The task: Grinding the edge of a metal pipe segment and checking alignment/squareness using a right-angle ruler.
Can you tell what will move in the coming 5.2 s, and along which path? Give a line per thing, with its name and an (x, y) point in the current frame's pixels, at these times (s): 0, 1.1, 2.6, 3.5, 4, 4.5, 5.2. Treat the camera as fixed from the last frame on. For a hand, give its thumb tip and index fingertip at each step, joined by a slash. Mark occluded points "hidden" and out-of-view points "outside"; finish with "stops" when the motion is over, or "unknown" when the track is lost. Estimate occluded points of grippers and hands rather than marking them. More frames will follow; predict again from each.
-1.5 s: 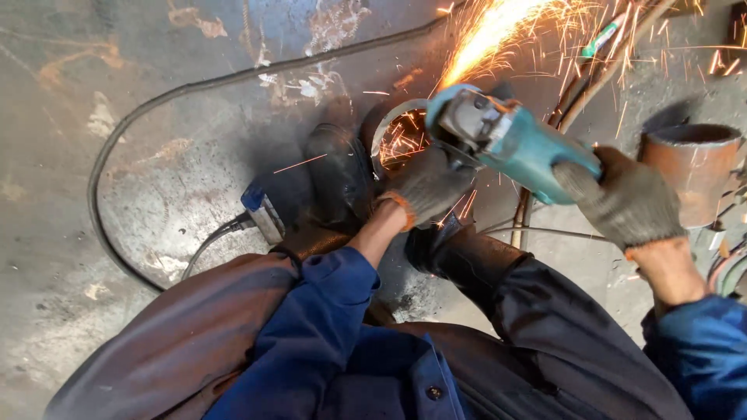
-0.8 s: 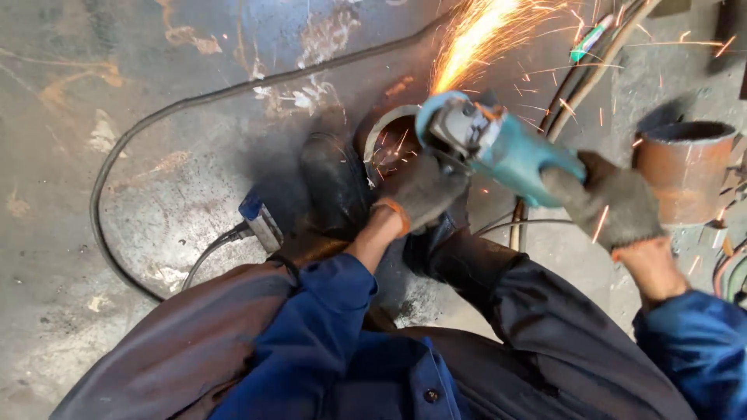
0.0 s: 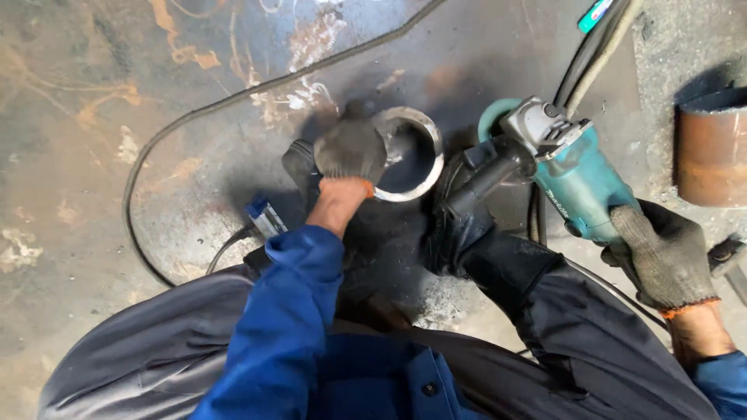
teal angle grinder: (572, 175) (495, 152) (496, 135) (483, 125) (476, 134) (457, 141) (480, 141)
rusty pipe segment with shiny rim: (400, 154) (376, 144) stops
left hand: (378, 126)/(361, 115) (452, 174)/(429, 175) (448, 168)/(433, 173) (441, 163)/(427, 162) (437, 163)/(420, 161) (421, 170)/(413, 162) (440, 171)/(426, 169)
right hand: (618, 210)/(612, 209) (539, 183)/(569, 161) (529, 161)/(562, 134) (520, 149)/(556, 121) (513, 156)/(550, 124) (495, 161)/(529, 117) (517, 159)/(548, 127)

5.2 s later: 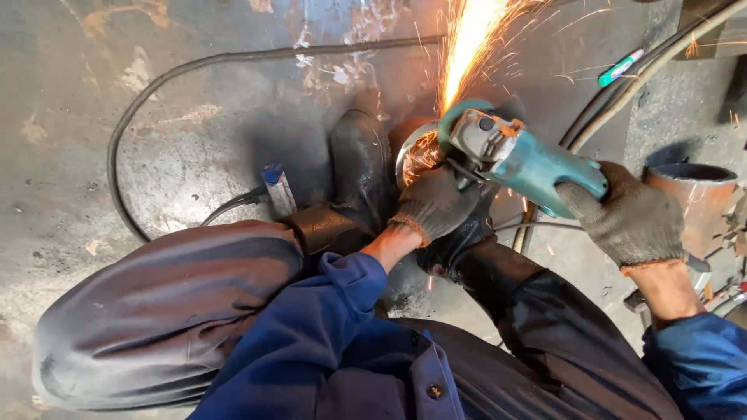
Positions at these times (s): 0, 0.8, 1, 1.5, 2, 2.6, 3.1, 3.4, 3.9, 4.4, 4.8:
teal angle grinder: (525, 163) (530, 160) (517, 161) (521, 160) (531, 169) (544, 184) (545, 184) (536, 163) (524, 159) (520, 142) (513, 146)
left hand: (482, 185)/(463, 180) (479, 185)/(468, 183) (473, 181)/(465, 175) (478, 183)/(462, 186) (487, 190)/(466, 195) (500, 200)/(478, 200) (494, 200)/(479, 200) (492, 183)/(473, 184) (483, 179)/(469, 178) (475, 178)/(467, 175) (476, 179)/(465, 171)
right hand: (561, 188)/(590, 164) (564, 188)/(595, 161) (557, 185)/(589, 161) (563, 183)/(589, 166) (570, 198)/(586, 191) (582, 208)/(590, 205) (583, 209)/(594, 205) (577, 190)/(600, 178) (566, 178)/(601, 158) (559, 166)/(597, 142) (549, 174)/(592, 136)

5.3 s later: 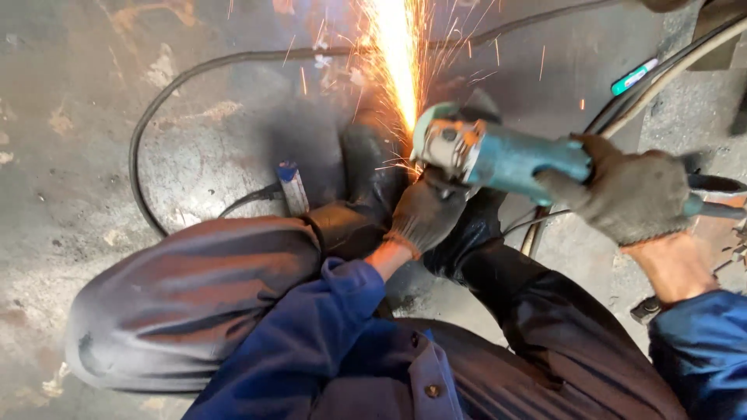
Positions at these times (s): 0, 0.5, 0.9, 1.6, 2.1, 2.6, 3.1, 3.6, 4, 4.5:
teal angle grinder: (504, 159) (512, 147) (520, 140) (514, 143) (509, 155) (517, 174) (591, 191) (660, 202) (582, 197) (543, 177)
rusty pipe segment with shiny rim: (421, 145) (421, 145) (421, 145) (421, 145) (421, 145) (421, 145) (442, 156) (439, 163) (430, 152) (430, 152)
left hand: (484, 172)/(474, 169) (474, 180)/(462, 180) (479, 182)/(468, 180) (473, 183)/(461, 181) (469, 188)/(462, 185) (475, 195)/(468, 190) (450, 144)/(419, 122) (447, 122)/(476, 111) (519, 183)/(488, 198) (502, 184)/(475, 170)
right hand: (544, 176)/(579, 137) (557, 167)/(582, 137) (566, 160)/(597, 135) (562, 178)/(600, 163) (551, 172)/(578, 143) (553, 197)/(580, 170) (634, 225)/(610, 232) (705, 246)/(652, 239) (614, 239)/(616, 233) (570, 208)/(591, 190)

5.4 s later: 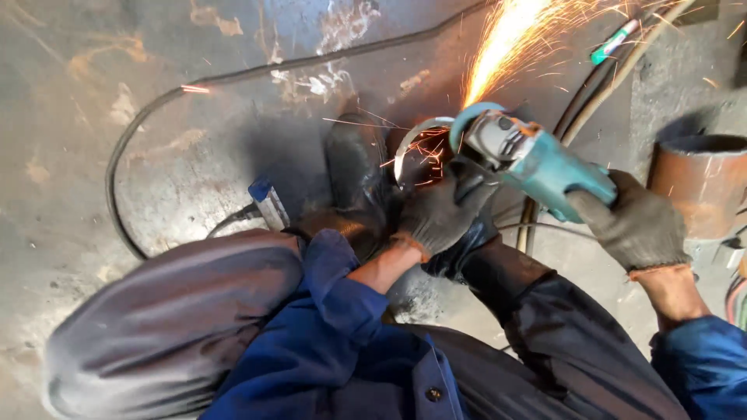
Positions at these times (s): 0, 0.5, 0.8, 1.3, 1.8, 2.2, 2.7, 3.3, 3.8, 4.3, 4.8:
teal angle grinder: (537, 167) (530, 149) (530, 149) (540, 156) (524, 149) (532, 161) (521, 159) (536, 172) (550, 179) (539, 182) (537, 180)
left hand: (488, 186)/(470, 174) (479, 187)/(457, 188) (480, 182)/(461, 180) (487, 184)/(464, 182) (477, 189)/(460, 190) (483, 189)/(465, 192) (480, 186)/(466, 200) (492, 189)/(472, 195) (500, 197)/(478, 206) (498, 198)/(484, 194) (501, 185)/(476, 178)
right hand: (572, 191)/(601, 171) (564, 182)/(593, 151) (566, 180)/(595, 153) (571, 184)/(607, 161) (557, 185)/(593, 161) (563, 187)/(594, 163) (560, 181)/(589, 166) (572, 192)/(599, 178) (579, 202)/(603, 188) (576, 202)/(596, 194) (575, 193)/(584, 198)

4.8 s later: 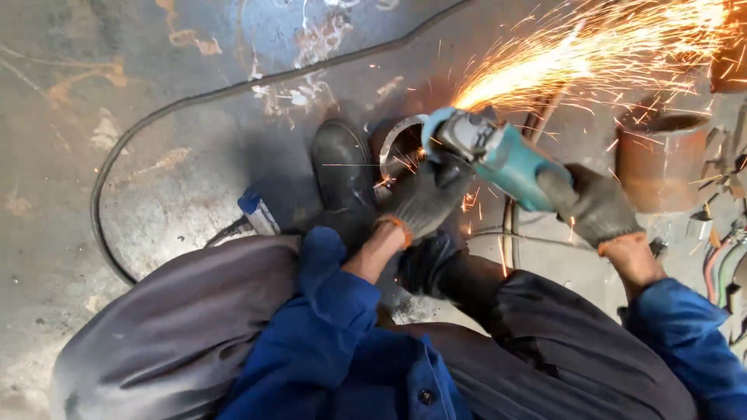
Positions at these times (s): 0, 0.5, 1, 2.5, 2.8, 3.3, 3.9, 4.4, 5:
teal angle grinder: (508, 163) (506, 140) (512, 172) (560, 223) stops
rusty pipe segment with shiny rim: (404, 147) (404, 147) (404, 147) (402, 176) (382, 174) (392, 177) (311, 176) stops
metal right-angle ruler: hidden hidden hidden (668, 350) (686, 322) (736, 244) (292, 78) (285, 111) (308, 109)
left hand: (475, 171)/(450, 167) (469, 175)/(449, 174) (484, 187)/(464, 178) (435, 235)/(415, 219) (418, 207)/(393, 213) (381, 186)/(371, 183) (211, 203)/(214, 184) (240, 205)/(243, 193) (261, 214)/(261, 193)
right hand: (545, 173)/(553, 177) (548, 182)/(553, 177) (555, 187)/(557, 187) (592, 275)/(596, 280) (584, 252)/(584, 250) (582, 276)/(571, 269) (407, 154)/(409, 161) (402, 148)/(407, 149) (405, 145)/(409, 145)

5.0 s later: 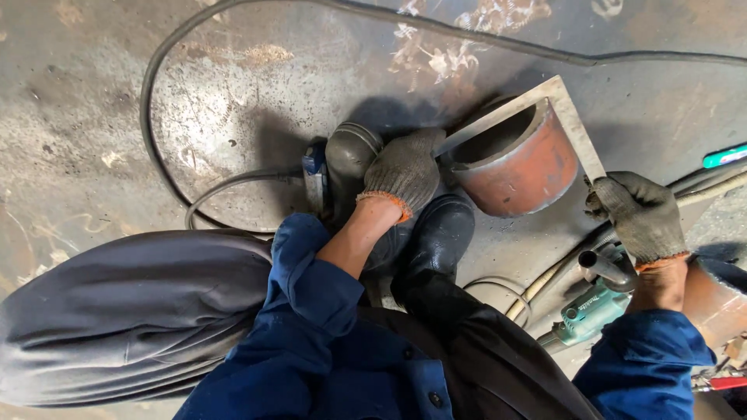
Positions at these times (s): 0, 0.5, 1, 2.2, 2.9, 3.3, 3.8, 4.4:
metal right-angle ruler: (553, 89) (546, 97) (548, 92) (542, 91) (532, 90) (523, 87) (520, 94) (512, 98)
left hand: (430, 155)/(440, 134) (434, 163)/(443, 154) (438, 163)/(445, 154) (437, 162)/(439, 158) (435, 169)/(434, 164) (435, 165)/(437, 163) (462, 171)/(467, 172) (465, 173)/(469, 175)
right hand: (599, 185)/(595, 185) (596, 185)/(588, 190) (594, 180)/(589, 182) (594, 182)/(590, 182) (581, 176)/(580, 174) (584, 178)/(580, 177) (581, 180)/(576, 180) (574, 182)/(569, 182)

